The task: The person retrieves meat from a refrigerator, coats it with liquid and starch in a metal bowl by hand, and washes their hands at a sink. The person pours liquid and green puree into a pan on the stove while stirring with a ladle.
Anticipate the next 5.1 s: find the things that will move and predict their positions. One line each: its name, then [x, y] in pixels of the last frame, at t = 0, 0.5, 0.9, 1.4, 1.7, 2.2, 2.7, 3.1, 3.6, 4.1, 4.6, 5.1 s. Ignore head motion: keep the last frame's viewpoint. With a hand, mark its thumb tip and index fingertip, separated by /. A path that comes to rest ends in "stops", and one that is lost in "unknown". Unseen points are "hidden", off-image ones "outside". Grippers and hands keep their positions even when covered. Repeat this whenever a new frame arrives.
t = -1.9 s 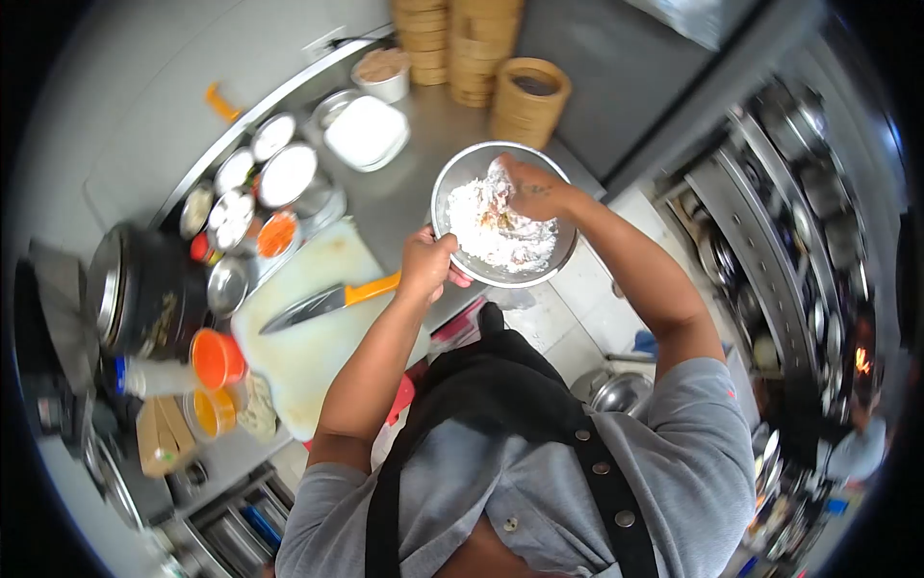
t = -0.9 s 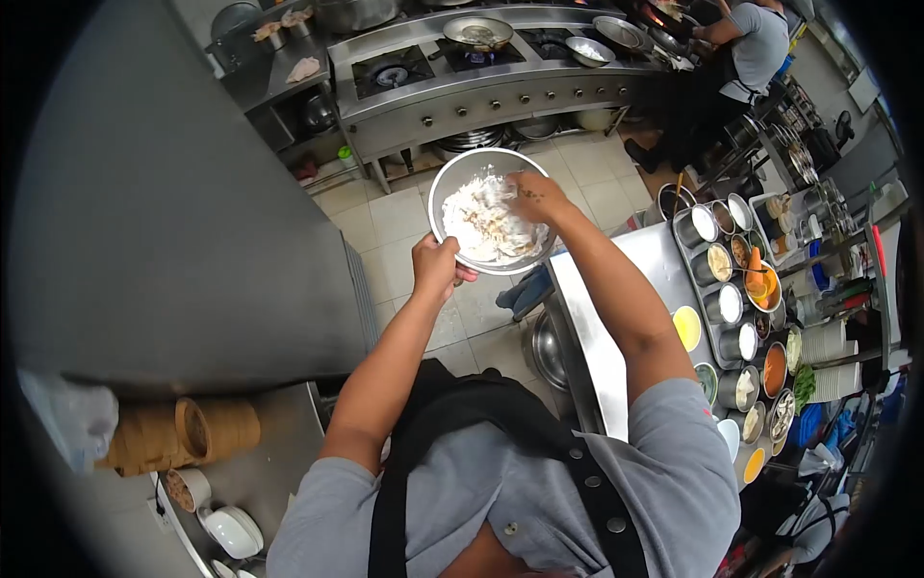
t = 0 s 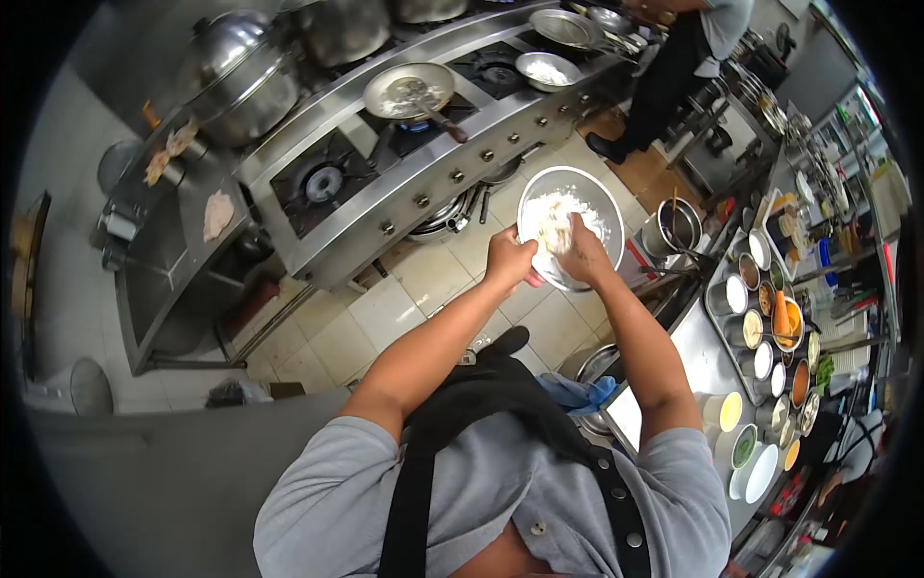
metal bowl of starch-coated meat: [570, 228] [627, 153] [626, 98] [602, 42] [582, 38] [575, 25] [565, 30] [546, 32] [541, 28] [529, 20] stops
left hand: [535, 245]/[538, 240] [596, 157]/[596, 157] [600, 99]/[600, 101] [580, 46]/[583, 48] [561, 42]/[562, 46] [563, 34]/[560, 36] [556, 41]/[553, 44] [535, 45]/[531, 48] [528, 41]/[528, 43] [520, 34]/[518, 38] stops
right hand: [555, 252]/[569, 214] [606, 167]/[612, 141] [630, 124]/[633, 107] [605, 48]/[605, 44] [574, 51]/[565, 36] [574, 13]/[565, 12] [560, 16]/[549, 14] [542, 42]/[524, 36] [540, 8]/[529, 7] [530, 21]/[514, 14] [538, 41]/[518, 38] [528, 21]/[509, 10]

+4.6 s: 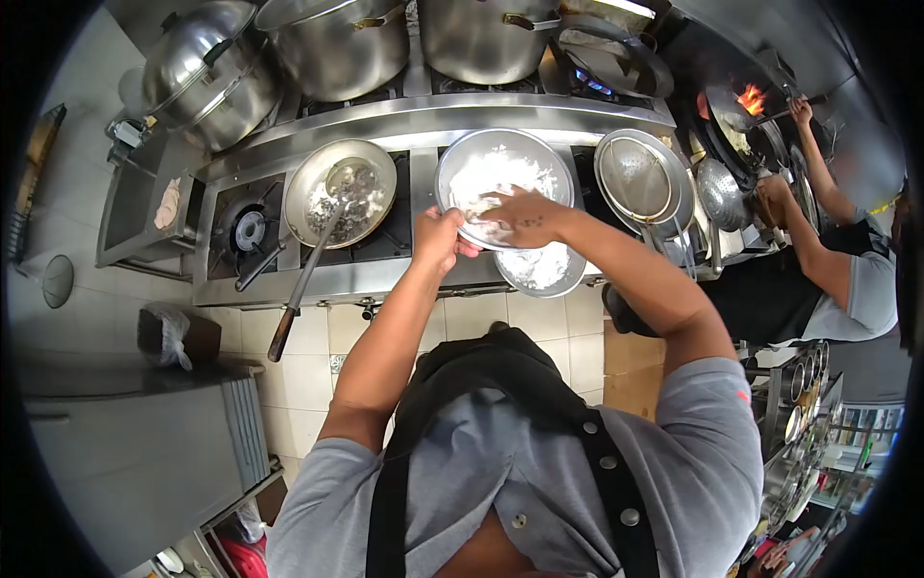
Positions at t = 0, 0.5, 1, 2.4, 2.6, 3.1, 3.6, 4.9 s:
metal bowl of starch-coated meat: [504, 189] [500, 205] [488, 212] [548, 155] stops
left hand: [461, 215]/[463, 214] [455, 231]/[461, 226] [443, 237]/[449, 230] [528, 171]/[523, 170] [534, 167]/[525, 168] [423, 308]/[426, 283] [226, 453]/[225, 442] [127, 292]/[130, 289]
right hand: [499, 241]/[478, 215] [516, 191]/[505, 150] [511, 215]/[512, 186] [568, 106]/[564, 103] [578, 90]/[572, 88] [589, 146]/[585, 145] [509, 80]/[502, 99] [148, 191]/[149, 193]

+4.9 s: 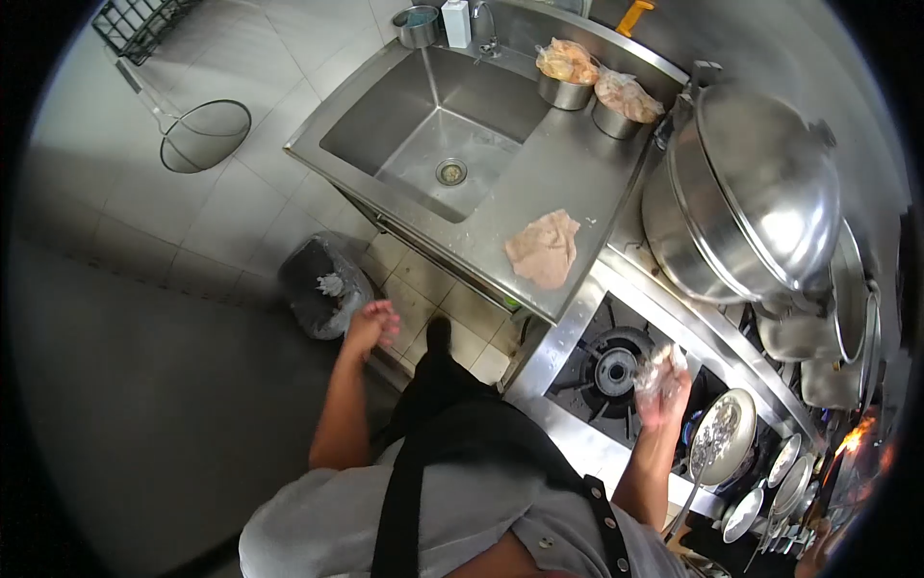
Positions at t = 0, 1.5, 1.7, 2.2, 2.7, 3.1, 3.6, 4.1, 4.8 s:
pale pink cloth: [543, 249] [543, 249] [543, 249] [543, 249] [543, 249] [543, 249] [543, 249] [544, 237] [519, 204]
left hand: [387, 312]/[390, 305] [466, 103]/[472, 105] [467, 104]/[472, 105] [467, 97]/[476, 98] [468, 93]/[477, 93] [465, 90]/[472, 92] [463, 84]/[471, 86] [436, 127]/[435, 131] [529, 210]/[538, 195]
right hand: [678, 357]/[668, 349] [475, 116]/[474, 120] [472, 114]/[470, 122] [477, 110]/[475, 114] [472, 93]/[471, 91] [470, 100]/[470, 105] [464, 87]/[465, 85] [517, 222]/[545, 208] [561, 214]/[574, 202]

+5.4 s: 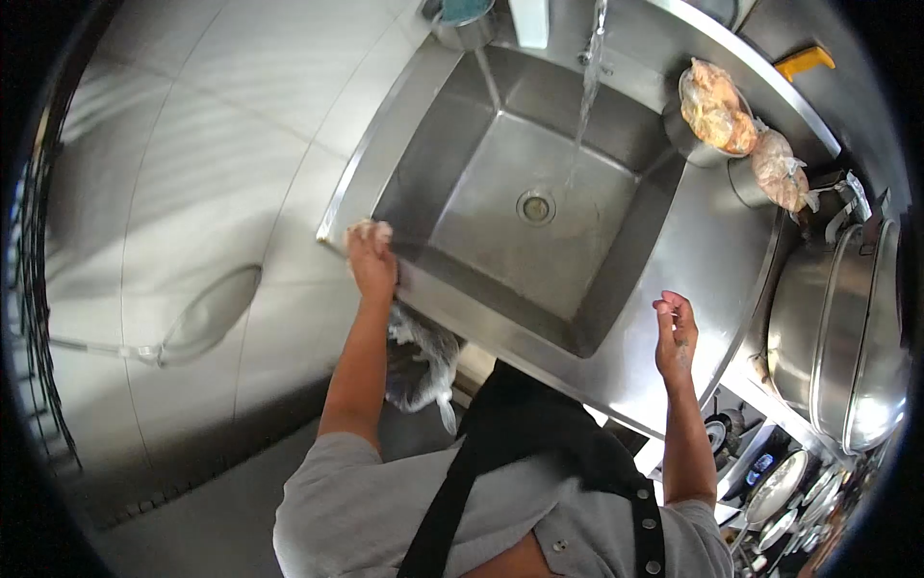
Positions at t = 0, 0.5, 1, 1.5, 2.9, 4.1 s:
pale pink cloth: [367, 234] [501, 78] [573, 120] [583, 183] [686, 311] [660, 315]
left hand: [382, 239]/[377, 228] [507, 80]/[508, 70] [566, 99]/[581, 103] [582, 189]/[578, 143] [546, 9]/outside [576, 81]/[574, 52]
right hand: [666, 305]/[666, 296] [604, 215]/[607, 210] [575, 127]/[589, 109] [598, 177]/[579, 166] [672, 326]/[709, 309] [676, 392]/[705, 383]

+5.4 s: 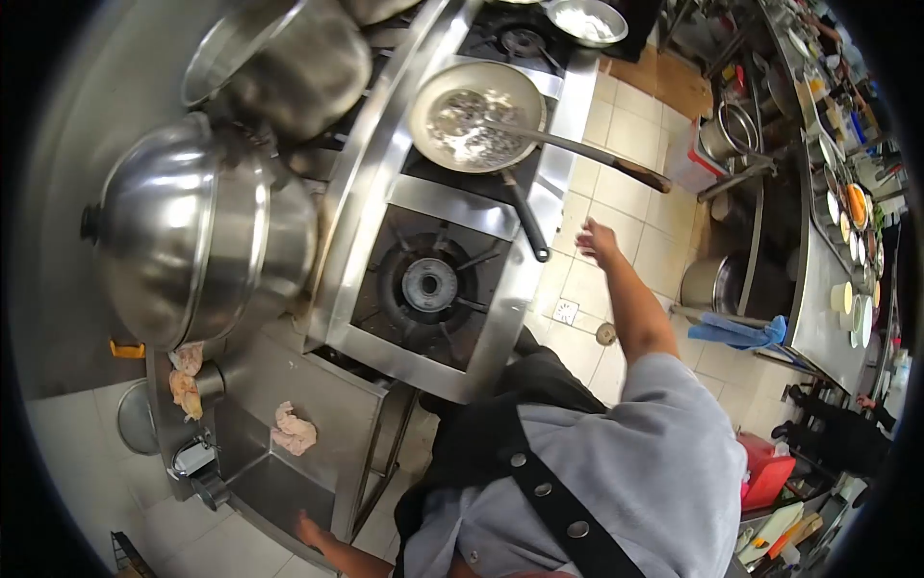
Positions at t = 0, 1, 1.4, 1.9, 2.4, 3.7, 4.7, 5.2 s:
blue towel: [738, 331] [738, 331] [738, 331] [738, 331] [737, 335] [774, 283] [730, 321] [730, 321]
left hand: [299, 508]/[301, 518] [358, 502]/[344, 513] [493, 466]/[475, 480] [583, 383]/[565, 388] [639, 322]/[622, 313] [816, 294]/[812, 299] [677, 361]/[664, 366] [631, 403]/[625, 416]
right hand: [589, 217]/[582, 226] [658, 264]/[654, 251] [681, 216]/[680, 204] [741, 322]/[740, 320] [737, 326]/[738, 326] [792, 331]/[795, 314] [843, 305]/[838, 306] [830, 294]/[821, 303]

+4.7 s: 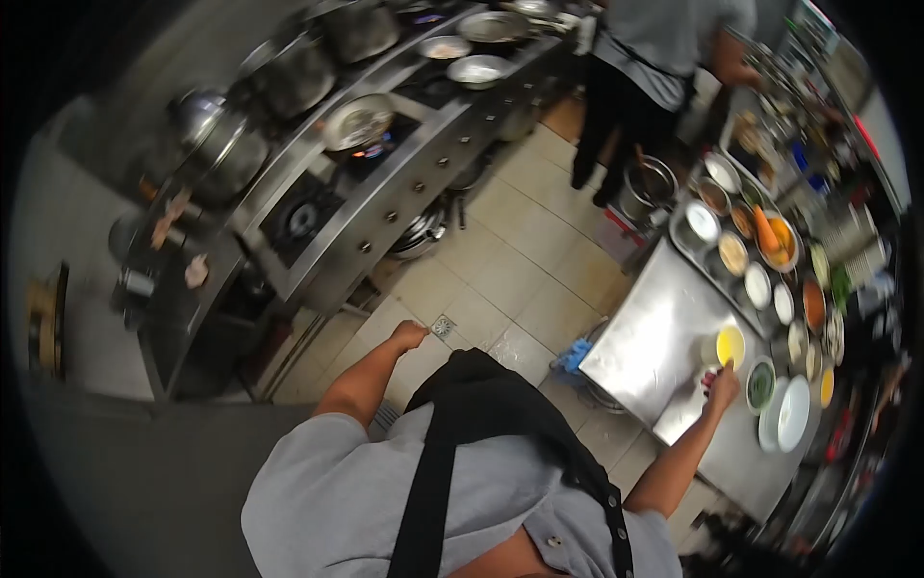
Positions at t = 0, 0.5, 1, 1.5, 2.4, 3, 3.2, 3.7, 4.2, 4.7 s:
steel cup of white liquid: [720, 173] [720, 173] [720, 173] [720, 173] [723, 167] [572, 147] [448, 151] [265, 211] [185, 245] [154, 266]
left hand: [430, 332]/[423, 337] [393, 368]/[386, 379] [354, 306]/[354, 309] [324, 262]/[324, 267] [324, 278]/[326, 282] [273, 334]/[277, 334] [252, 329]/[256, 330] [189, 335]/[191, 333] [150, 290]/[152, 292] [151, 276]/[155, 275]
right hand: [726, 362]/[721, 366] [637, 294]/[630, 312] [535, 174]/[540, 184] [732, 183]/[738, 195] [738, 178]/[741, 189] [599, 144]/[600, 158] [466, 141]/[467, 151] [266, 193]/[269, 193] [179, 232]/[181, 232] [151, 256]/[156, 257]

